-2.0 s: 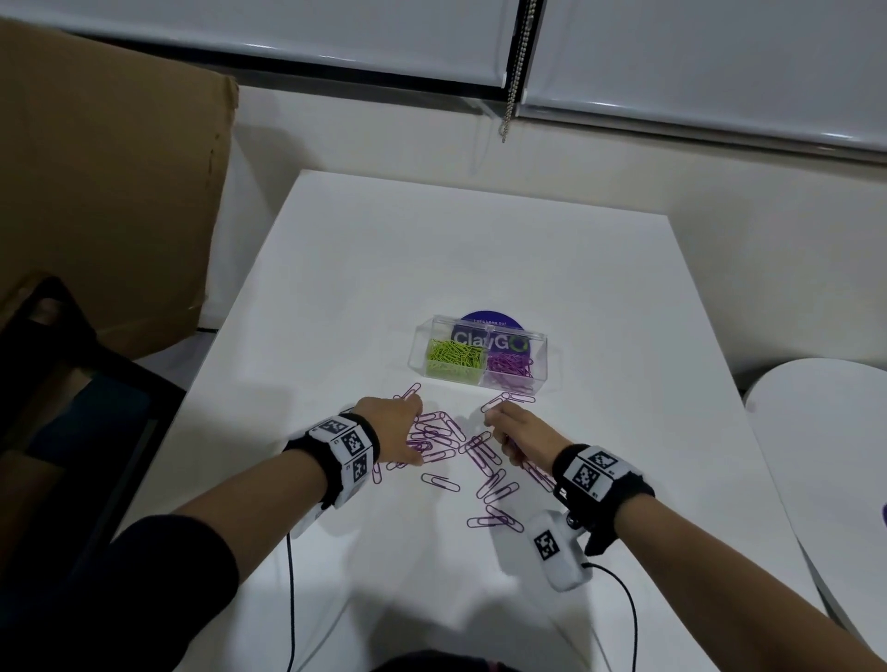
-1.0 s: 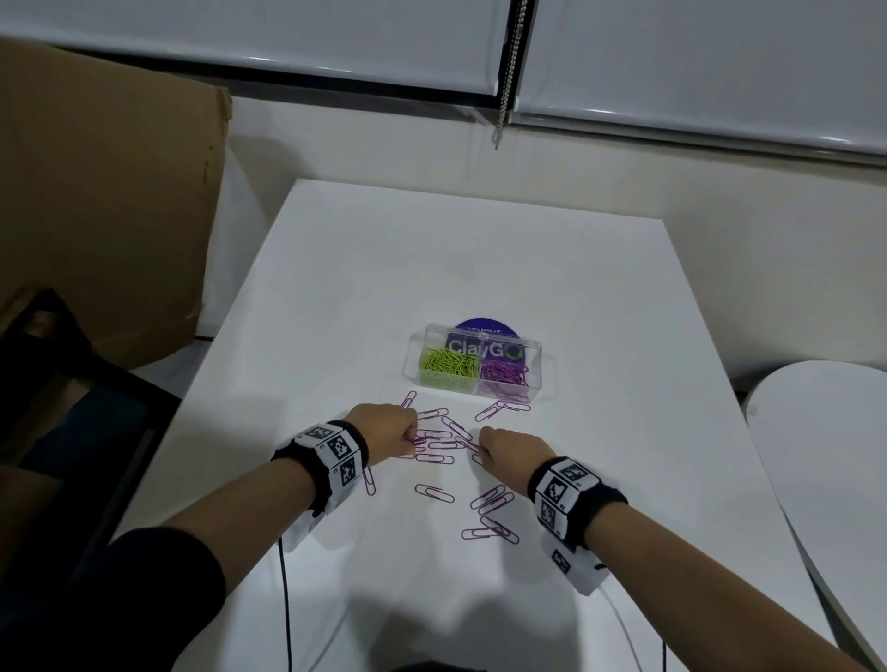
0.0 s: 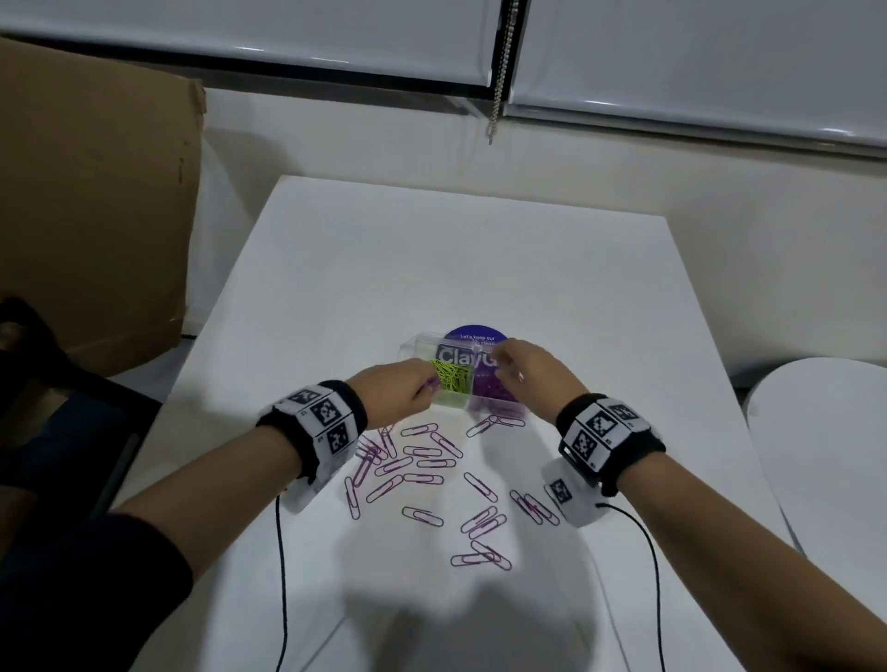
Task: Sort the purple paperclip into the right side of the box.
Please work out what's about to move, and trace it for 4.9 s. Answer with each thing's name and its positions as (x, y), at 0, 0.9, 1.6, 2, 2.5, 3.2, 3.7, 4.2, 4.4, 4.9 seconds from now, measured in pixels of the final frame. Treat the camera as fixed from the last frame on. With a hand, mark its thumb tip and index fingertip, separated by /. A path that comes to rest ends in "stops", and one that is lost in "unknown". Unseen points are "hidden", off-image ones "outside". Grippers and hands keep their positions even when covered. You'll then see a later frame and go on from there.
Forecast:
bunch of purple paperclips: (534, 507) (530, 496) (517, 498) (522, 485) (528, 496) hidden hidden (481, 531) (473, 526) (478, 493)
bunch of purple paperclips: (430, 450) (430, 450) (439, 462) (443, 462) (425, 434) (383, 426) (345, 430) (358, 448) (364, 447) (367, 441)
left hand: (431, 385)/(426, 397) (443, 473)/(453, 430) (426, 464)/(432, 456) (428, 456)/(435, 452) (427, 424)/(418, 443) (380, 425)/(391, 427) (338, 417)/(349, 417) (367, 477)/(345, 423) (359, 467)/(348, 429) (357, 445)/(350, 442)
right hand: (501, 370)/(493, 359) (525, 498)/(542, 478) (528, 494)/(527, 481) (536, 482)/(526, 471) (519, 463)/(520, 478) (475, 489)/(483, 483) (515, 477)/(496, 480) (480, 538)/(484, 499) (481, 517)/(487, 500) (488, 488)/(495, 489)

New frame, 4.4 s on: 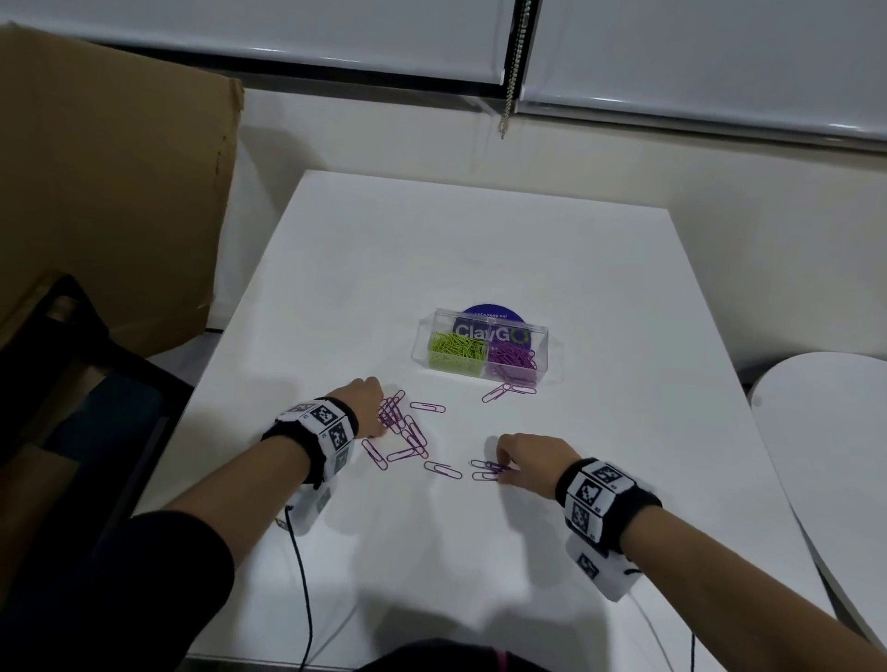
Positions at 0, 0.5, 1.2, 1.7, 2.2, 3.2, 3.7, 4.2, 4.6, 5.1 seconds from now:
bunch of purple paperclips: (492, 470) (497, 440) (499, 438) hidden hidden hidden hidden hidden hidden (468, 420)
bunch of purple paperclips: (388, 410) (391, 404) (378, 395) (382, 414) (373, 448) (412, 434) (436, 458) (400, 419) (384, 403) (391, 405)
left hand: (384, 427)/(373, 395) (383, 407)/(375, 406) (375, 390)/(365, 409) (382, 417)/(383, 425) (384, 461)/(379, 441) (413, 437)/(409, 439) (434, 463)/(429, 463) (397, 420)/(403, 426) (381, 402)/(387, 412) (381, 393)/(394, 401)
right hand: (497, 470)/(502, 458) (504, 445)/(510, 445) (516, 435)/(499, 441) (512, 445)/(509, 446) (492, 525)/(500, 510) (502, 480)/(493, 495) (468, 502)/(481, 504) (524, 421)/(513, 405) (516, 427)/(500, 400) (470, 411)/(478, 403)

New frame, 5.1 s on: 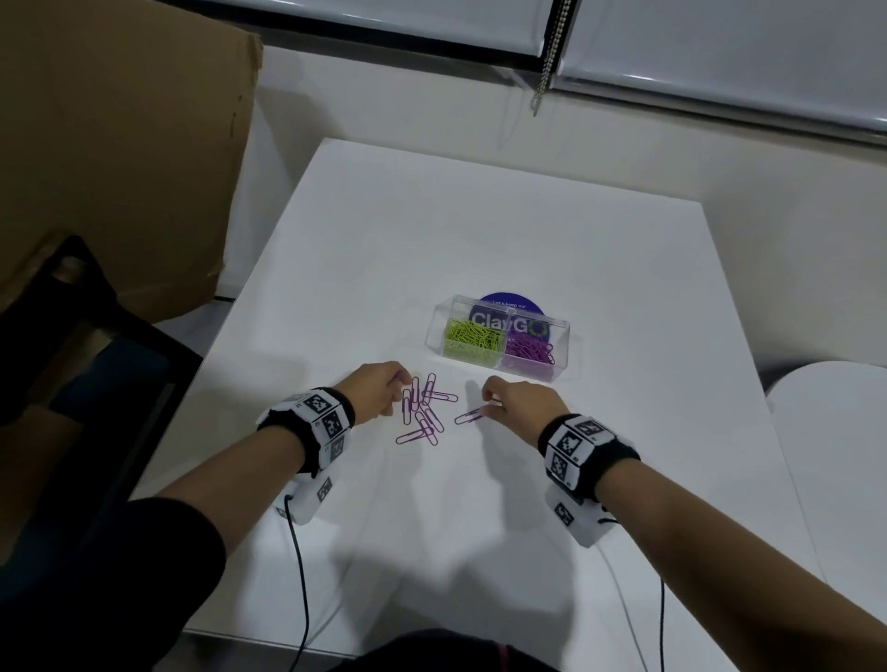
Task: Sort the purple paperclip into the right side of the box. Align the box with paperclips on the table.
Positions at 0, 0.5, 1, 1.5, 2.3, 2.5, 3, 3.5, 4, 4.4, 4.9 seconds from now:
clear plastic paperclip box: (499, 338) (499, 338) (499, 338) (499, 338) (499, 338) (499, 338) (499, 338) (499, 338) (499, 338) (499, 338) (522, 348)
bunch of purple paperclips: (481, 413) (492, 410) (502, 408) (501, 406) (444, 400) (430, 399) (436, 396) (480, 387) (533, 336) hidden hidden
bunch of purple paperclips: (403, 392) (401, 388) (398, 401) (389, 408) (422, 374) (422, 387) (412, 390) (403, 379) (437, 406) (449, 383) (548, 342)
left hand: (393, 379)/(406, 389) (414, 383)/(391, 391) (403, 400)/(400, 394) (396, 419)/(390, 407) (422, 373)/(417, 368) (413, 389)/(435, 372) (410, 385)/(401, 384) (406, 373)/(396, 381) (435, 408)/(434, 395) (451, 387)/(438, 382) (546, 339)/(548, 333)
right hand: (484, 403)/(492, 396) (491, 393)/(494, 395) (506, 406)/(511, 396) (504, 410)/(516, 414) (420, 401)/(448, 385) (408, 419)/(445, 391) (432, 397)/(443, 403) (477, 391)/(464, 386) (539, 334)/(537, 337) (536, 327)/(543, 291) (546, 362)/(559, 316)

